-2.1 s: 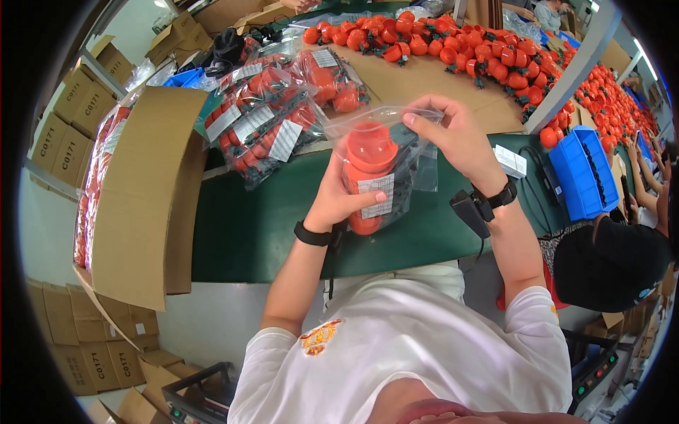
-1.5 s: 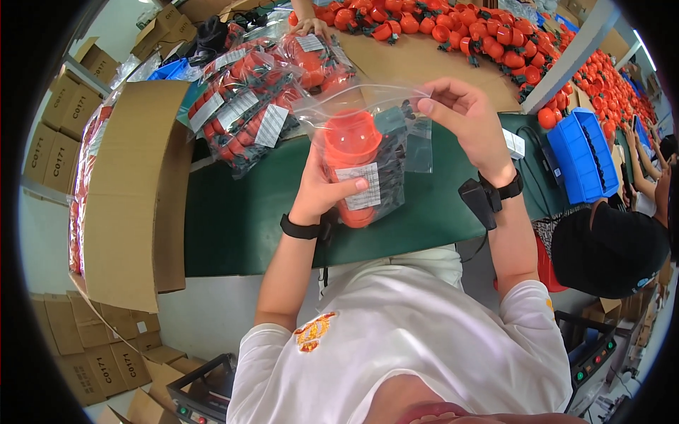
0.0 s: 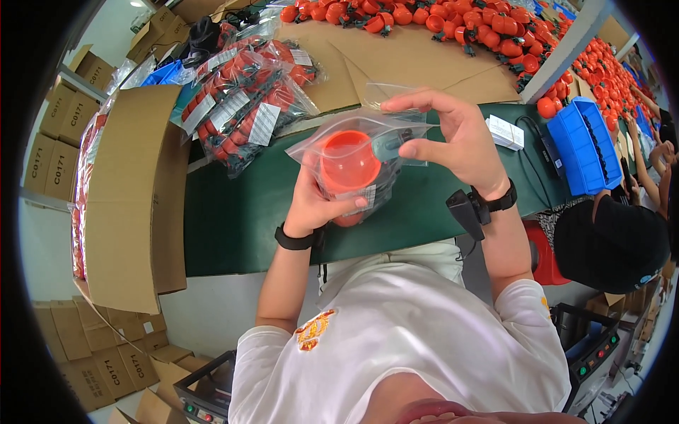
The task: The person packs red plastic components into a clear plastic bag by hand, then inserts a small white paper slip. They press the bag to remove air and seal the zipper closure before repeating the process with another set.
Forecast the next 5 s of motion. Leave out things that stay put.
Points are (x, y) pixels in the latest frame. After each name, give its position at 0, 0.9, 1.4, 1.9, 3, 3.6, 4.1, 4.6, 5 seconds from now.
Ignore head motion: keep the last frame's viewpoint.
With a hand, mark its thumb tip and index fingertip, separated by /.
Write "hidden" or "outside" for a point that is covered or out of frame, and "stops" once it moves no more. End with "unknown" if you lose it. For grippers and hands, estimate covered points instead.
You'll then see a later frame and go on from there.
clear zip bag filled with red components: (355, 170) (369, 180) (371, 178) (373, 179) (367, 184) (358, 168) (359, 158) (351, 152) (341, 145)
left hand: (366, 204)/(337, 137) (331, 181)/(325, 153) (351, 177)/(336, 137) (357, 154)/(353, 135) (350, 170)/(352, 153) (328, 157)/(308, 119) (356, 141)/(348, 119) (338, 127)/(337, 120) (333, 117)/(329, 112)
right hand: (399, 135)/(398, 123) (402, 151)/(397, 142) (405, 145)/(400, 137) (406, 149)/(402, 142) (410, 152)/(409, 143) (405, 123)/(425, 122) (374, 99)/(385, 86) (365, 109)/(375, 94) (346, 139)/(355, 135)

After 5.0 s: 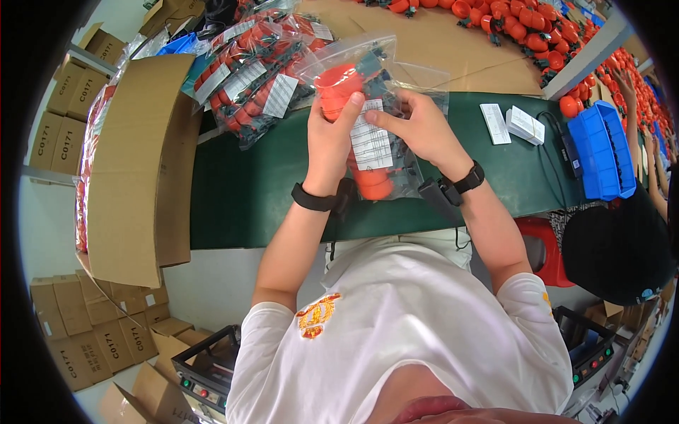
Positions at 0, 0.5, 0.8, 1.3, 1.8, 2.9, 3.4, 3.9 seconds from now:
clear zip bag filled with red components: (361, 122) (331, 109) (332, 110) (337, 119) (329, 121) (326, 130) (343, 141) (347, 142)
left hand: (355, 92)/(350, 88) (297, 84)/(312, 83) (304, 94)/(307, 87) (299, 97)/(312, 91) (284, 105)/(308, 97) (305, 127)/(287, 111) (305, 119)/(324, 111) (338, 132)/(317, 108)
right hand: (368, 116)/(376, 113) (364, 162)/(381, 111) (373, 160)/(377, 110) (391, 118)/(372, 118) (404, 113)/(372, 131) (374, 129)/(377, 124) (372, 150)/(377, 129) (379, 96)/(368, 81)

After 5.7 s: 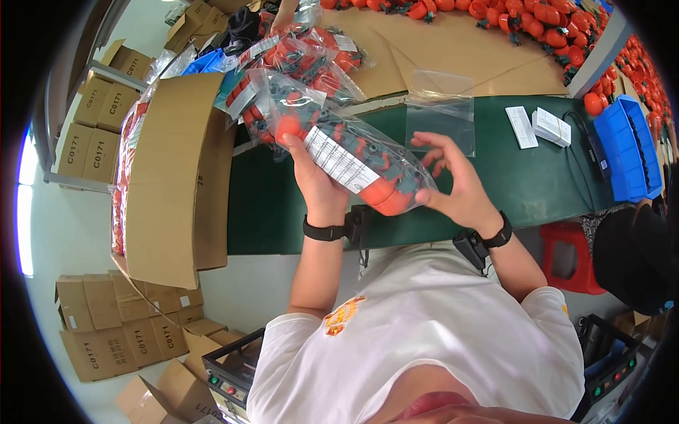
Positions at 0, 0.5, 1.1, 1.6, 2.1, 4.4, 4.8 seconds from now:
clear zip bag filled with red components: (339, 146) (342, 157) (334, 167) (350, 156) (388, 73) (317, 11) (317, 11)
left hand: (284, 137)/(312, 114) (276, 157)/(312, 122) (273, 165)/(317, 130) (307, 169)/(321, 135) (323, 187)/(301, 156) (389, 189)/(386, 168) (448, 194)/(439, 155)
right hand: (415, 196)/(420, 137) (394, 226)/(391, 157) (395, 224)/(387, 166) (396, 201)/(392, 157) (419, 92)/(413, 77) unknown

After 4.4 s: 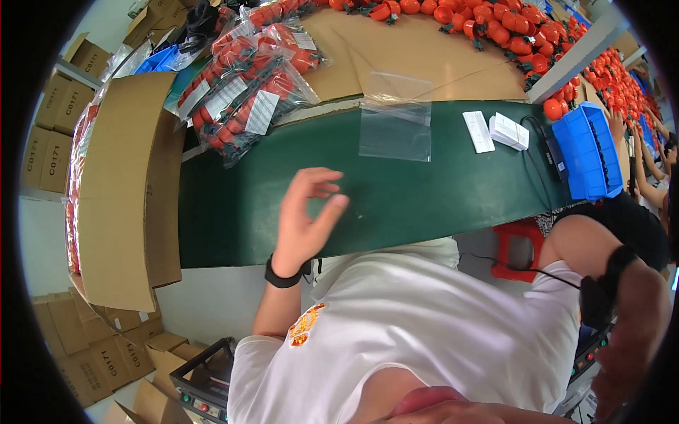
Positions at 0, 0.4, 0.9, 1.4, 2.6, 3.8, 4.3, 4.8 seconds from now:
empty clear zip bag: (397, 119) (394, 117) (386, 136) (384, 137) (369, 167) (375, 154) (369, 158) (375, 168)
left hand: (343, 200)/(339, 177) (402, 200)/(392, 161) (384, 215)/(377, 184) (378, 224)/(371, 195) (380, 185)/(372, 195) (347, 165)/(348, 188) (325, 168)/(326, 178) (354, 192)/(354, 191)

